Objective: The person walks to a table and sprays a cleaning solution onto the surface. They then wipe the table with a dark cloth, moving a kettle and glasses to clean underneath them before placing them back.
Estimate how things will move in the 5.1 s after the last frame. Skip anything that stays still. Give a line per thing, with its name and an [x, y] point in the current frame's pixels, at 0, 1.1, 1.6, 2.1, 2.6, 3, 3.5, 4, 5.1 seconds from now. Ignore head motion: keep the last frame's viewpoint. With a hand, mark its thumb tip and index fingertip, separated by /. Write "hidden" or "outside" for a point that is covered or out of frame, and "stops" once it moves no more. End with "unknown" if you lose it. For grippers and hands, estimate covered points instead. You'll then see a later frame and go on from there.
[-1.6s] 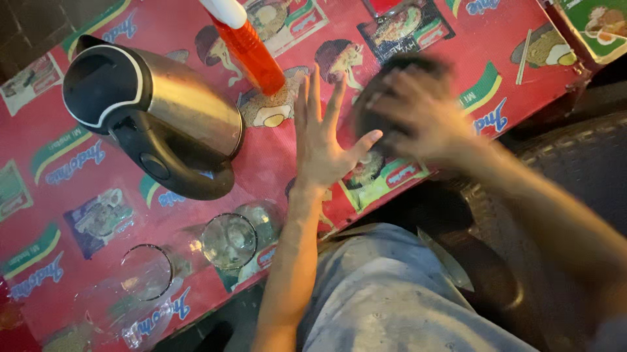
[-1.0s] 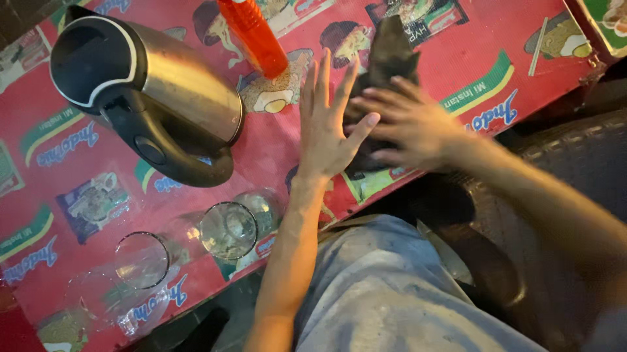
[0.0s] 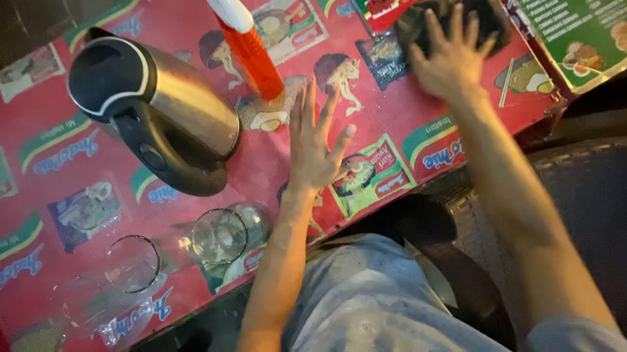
dark cloth: [451, 34] [412, 127] [369, 108] [431, 67] [337, 87] [399, 108] [408, 82] outside outside
left hand: [354, 128]/[335, 85] [349, 132]/[333, 92] [355, 132]/[340, 92] [348, 130]/[335, 92] [344, 131]/[331, 94] [375, 119]/[363, 82] [354, 34]/[335, 11] [339, 4]/outside [335, 1]/outside
right hand: [404, 51]/[423, 6] [405, 177]/[393, 137] [346, 182]/[330, 137] [415, 88]/[425, 36] [327, 141]/[309, 94] [406, 107]/[390, 85] [395, 104]/[417, 47] [343, 20]/outside outside

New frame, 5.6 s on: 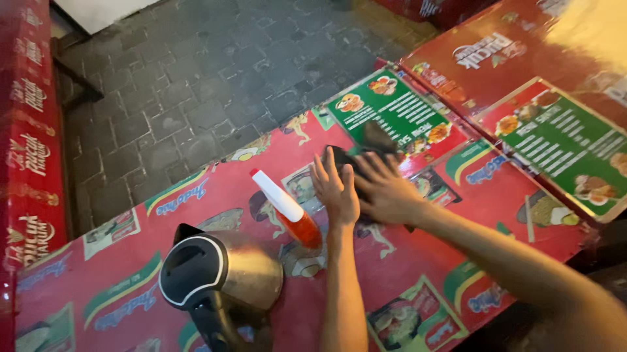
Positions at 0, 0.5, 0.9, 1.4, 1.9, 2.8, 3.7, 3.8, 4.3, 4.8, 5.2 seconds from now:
dark cloth: [364, 171] [347, 127] [385, 220] [321, 146] [413, 238] [409, 237] [446, 214] [412, 240] [461, 227] [508, 202] [489, 250]
left hand: [349, 168]/[328, 150] [344, 168]/[326, 151] [337, 168]/[327, 155] [346, 168]/[332, 153] [389, 219]/[369, 197] [401, 211]/[380, 186] [397, 217]/[381, 190] [396, 218]/[381, 191] [407, 223]/[387, 193] [412, 233]/[396, 199] [414, 237]/[407, 211]
right hand: [353, 203]/[345, 166] [330, 158]/[328, 124] [377, 251]/[355, 213] [309, 170]/[294, 138] [397, 267]/[386, 224] [397, 269]/[386, 225] [402, 232]/[424, 192] [384, 271]/[383, 221] [421, 248]/[436, 206] [445, 209]/[481, 172] [481, 275]/[479, 224]

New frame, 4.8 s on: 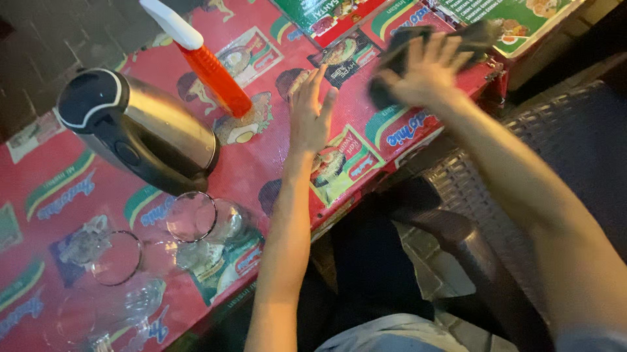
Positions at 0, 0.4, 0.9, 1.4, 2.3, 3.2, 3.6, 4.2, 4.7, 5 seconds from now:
dark cloth: [431, 61] [411, 104] [333, 168] [419, 82] [298, 117] [298, 117] [314, 128] [282, 182] [295, 176] [291, 158]
dark-rimmed drinking glass: [135, 258] [135, 258] [135, 258] [135, 258] [135, 258] [146, 232] [155, 230] stops
left hand: [335, 90]/[321, 65] [337, 95]/[335, 78] [336, 96]/[337, 82] [327, 96]/[331, 89] [221, 244]/[212, 238] [194, 241]/[134, 250] [266, 220]/[242, 200] [288, 221]/[268, 198] [282, 210]/[252, 176] [286, 213]/[253, 177]
right hand: [375, 78]/[407, 34] [405, 129]/[404, 84] [323, 196]/[307, 147] [390, 90]/[406, 44] [260, 221]/[234, 172] [248, 203]/[229, 161] [303, 136]/[292, 90] [275, 155]/[262, 144] [286, 179]/[284, 149] [273, 166]/[270, 133]

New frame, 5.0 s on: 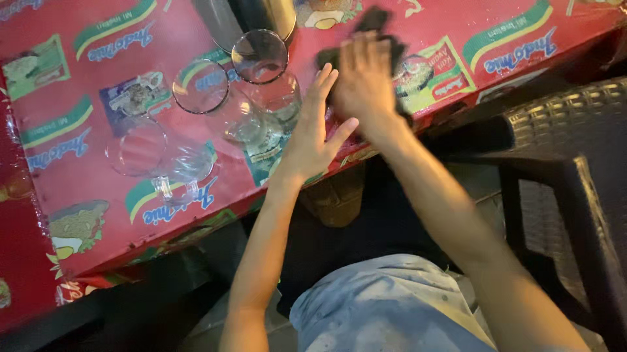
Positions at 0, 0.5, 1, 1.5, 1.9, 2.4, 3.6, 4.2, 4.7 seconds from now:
dark cloth: [364, 70] [385, 65] [370, 69] [414, 43] [399, 55] [395, 60] [397, 60] [399, 58] [385, 65]
left hand: [354, 124]/[331, 73] [355, 126]/[331, 75] [355, 118]/[329, 68] [362, 59]/[336, 22] [358, 57]/[332, 20] [353, 55]/[329, 21] [347, 51]/[325, 18] stops
right hand: [338, 78]/[348, 36] [362, 53]/[392, 16] [347, 61]/[377, 18] [389, 31]/outside [394, 45]/[416, 9] [373, 57]/[402, 12] [354, 81]/[372, 30] [347, 85]/[361, 35] [340, 95]/[341, 52]

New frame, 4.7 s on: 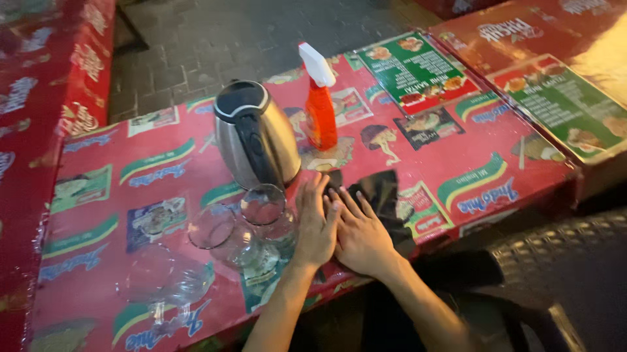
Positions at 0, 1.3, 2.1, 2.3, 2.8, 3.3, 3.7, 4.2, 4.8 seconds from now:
dark cloth: [370, 213] [395, 192] [378, 200] [377, 197] [390, 175] [398, 162] stops
dark-rimmed drinking glass: [269, 217] [269, 217] [269, 217] [269, 217] [269, 217] [269, 217] [269, 217] [272, 203] [309, 187]
dark-rimmed drinking glass: [225, 238] [225, 238] [225, 238] [225, 238] [225, 238] [225, 238] [225, 238] [218, 225] [258, 215]
left hand: [339, 203]/[325, 177] [347, 214]/[341, 186] [358, 227]/[350, 196] [358, 220]/[353, 210] [352, 214]/[349, 199] [350, 212]/[347, 201] [289, 247]/[288, 244] [261, 242]/[209, 234] [289, 231]/[247, 206]
right hand: [335, 231]/[336, 197] [382, 185]/[401, 161] [379, 182]/[384, 163] [385, 214]/[381, 189] [361, 203]/[355, 180] [355, 208]/[349, 192] [298, 236]/[298, 198] [278, 235]/[288, 193] [306, 220]/[323, 182]

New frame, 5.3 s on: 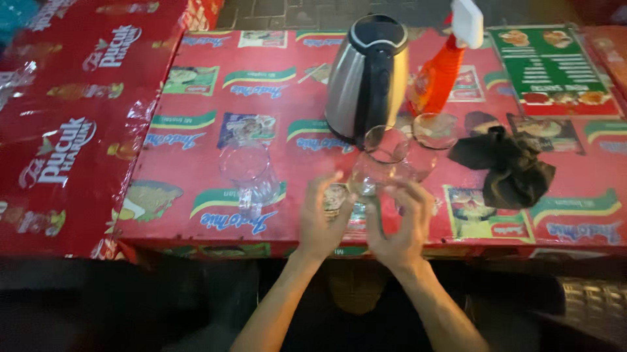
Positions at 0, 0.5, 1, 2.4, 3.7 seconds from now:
dark-rimmed drinking glass: [425, 149] [425, 149] [425, 149] [450, 165] [453, 161]
clear mug with handle: [250, 175] [250, 175] [315, 149] [331, 154] [331, 154]
left hand: [353, 198]/[337, 176] [265, 211]/[229, 213] [318, 181]/[310, 174] [453, 240]/[439, 189] [444, 228]/[450, 226]
right hand: [373, 201]/[391, 186] [289, 204]/[298, 170] [326, 197]/[335, 164] [451, 202]/[474, 165] [520, 259]/[492, 256]

